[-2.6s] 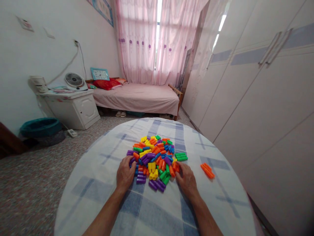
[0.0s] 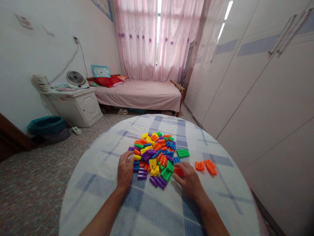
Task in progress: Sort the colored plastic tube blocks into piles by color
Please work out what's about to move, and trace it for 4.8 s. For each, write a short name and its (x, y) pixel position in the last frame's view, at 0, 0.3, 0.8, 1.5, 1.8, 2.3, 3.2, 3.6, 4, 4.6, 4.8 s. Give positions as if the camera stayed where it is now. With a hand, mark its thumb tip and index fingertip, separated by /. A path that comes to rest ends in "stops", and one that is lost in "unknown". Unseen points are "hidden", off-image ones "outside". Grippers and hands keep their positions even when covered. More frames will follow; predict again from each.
orange tube block: (179, 172) (178, 172) (206, 165) (202, 161) stops
orange tube block: (163, 161) (163, 161) (163, 161) (163, 161) (162, 163) (164, 169) (182, 164) (207, 169) (207, 168) (214, 183) hidden
green tube block: (170, 167) (170, 167) (170, 167) (170, 167) (170, 167) (171, 168) (176, 172) stops
right hand: (175, 173)/(174, 168) (177, 173)/(174, 169) (203, 164)/(205, 158) (173, 168)/(171, 157) (164, 169)/(162, 158) (173, 167)/(171, 158) (186, 164)/(184, 162) (205, 166)/(202, 167) (205, 165)/(202, 162) (188, 166)/(185, 162) (209, 164)/(208, 160)

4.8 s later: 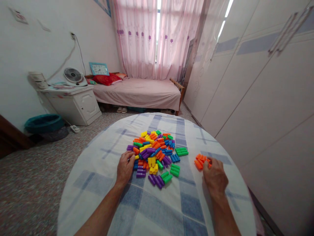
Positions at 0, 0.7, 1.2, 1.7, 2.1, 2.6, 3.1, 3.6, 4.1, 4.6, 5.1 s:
long green tube block: (182, 151) (182, 151) (179, 151) (186, 141) (189, 142) stops
green tube block: (175, 170) (175, 170) (175, 170) (175, 170) (175, 170) (175, 169) (183, 149) (183, 139) stops
green tube block: (166, 177) (166, 177) (166, 177) (166, 177) (166, 177) (166, 177) (166, 177) (166, 177) (166, 177) (169, 169) (192, 138)
left hand: (134, 155)/(136, 154) (134, 156)/(136, 154) (135, 156)/(137, 155) (135, 156)/(137, 154) (135, 156)/(137, 154) (135, 156)/(137, 154) (135, 156)/(137, 154) (133, 156)/(135, 152) (128, 138)/(130, 137) (134, 142)/(137, 141) (133, 141)/(136, 141)
right hand: (207, 162)/(206, 158) (199, 161)/(197, 157) (183, 155)/(178, 148) (187, 144)/(188, 140) (192, 146)/(190, 141) (177, 172)/(176, 166) (184, 153)/(183, 147) (183, 142)/(183, 136) (173, 177)/(168, 171) (174, 172)/(171, 170) (193, 138)/(193, 137)

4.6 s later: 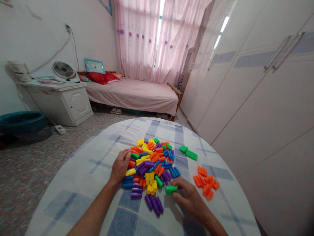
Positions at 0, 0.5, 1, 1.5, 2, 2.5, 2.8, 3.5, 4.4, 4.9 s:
green tube block: (171, 189) (192, 149) (191, 149) (189, 149) (189, 149) (189, 149) hidden hidden hidden hidden
small green tube block: (169, 147) (169, 147) (169, 147) (170, 147) (196, 144) (195, 148) (194, 150) stops
orange tube block: (165, 144) (165, 144) (165, 144) (165, 144) (165, 144) (165, 144) (165, 144) (167, 143) (200, 169) (201, 169)
right hand: (176, 192)/(172, 189) (194, 148)/(193, 147) (177, 147)/(176, 143) (170, 149)/(170, 147) (196, 146)/(197, 143) (193, 149)/(191, 145) (170, 146)/(167, 141) (172, 146)/(171, 145) (202, 165)/(198, 162) (175, 162)/(168, 156)

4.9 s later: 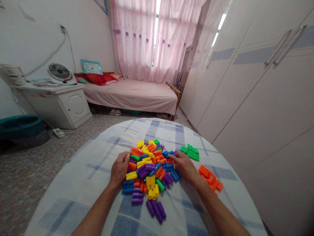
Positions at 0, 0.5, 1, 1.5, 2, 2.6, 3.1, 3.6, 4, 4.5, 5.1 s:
orange tube block: (170, 161) (174, 161) (203, 164) (204, 169) (205, 170) hidden hidden hidden hidden hidden hidden
orange tube block: (160, 158) (160, 158) (160, 158) (160, 158) (160, 158) (184, 158) (205, 174) stops
right hand: (177, 163)/(169, 157) (174, 163)/(171, 162) (205, 165)/(200, 161) (207, 173)/(203, 169) (167, 164)/(162, 158) (186, 162)/(183, 159) (206, 181)/(201, 179) (181, 174)/(179, 166) (177, 167)/(177, 161) (177, 167)/(175, 161) (182, 167)/(178, 163)

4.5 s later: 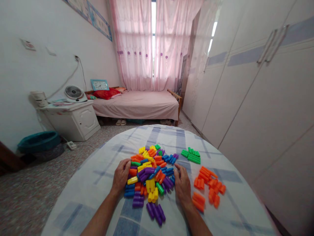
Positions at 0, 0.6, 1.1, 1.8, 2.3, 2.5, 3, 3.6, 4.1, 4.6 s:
small green tube block: (160, 153) (160, 153) (160, 153) (174, 146) (183, 147) stops
small green tube block: (158, 147) (158, 147) (158, 147) (158, 147) (158, 147) (158, 147) (158, 145) (185, 146) (186, 149) (186, 149)
right hand: (177, 170)/(175, 165) (182, 170)/(178, 167) (166, 154)/(161, 149) (177, 147)/(175, 145) (187, 147)/(186, 147) (179, 145)/(177, 143) (158, 147)/(159, 146) (187, 146)/(186, 145) (179, 161)/(178, 158) (177, 165)/(175, 162)

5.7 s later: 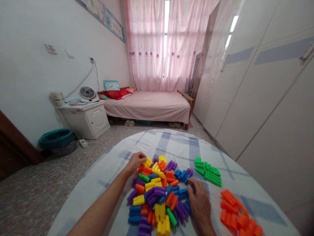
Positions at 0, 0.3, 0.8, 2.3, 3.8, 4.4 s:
yellow tube block: (148, 162) (140, 153) hidden hidden hidden (137, 153)
yellow tube block: (156, 167) (156, 167) (156, 167) (144, 152) stops
left hand: (148, 158)/(146, 159) (139, 150)/(138, 149) (145, 155)/(145, 155) (143, 152)/(143, 151) (145, 144)/(146, 144) (161, 154)/(163, 150)

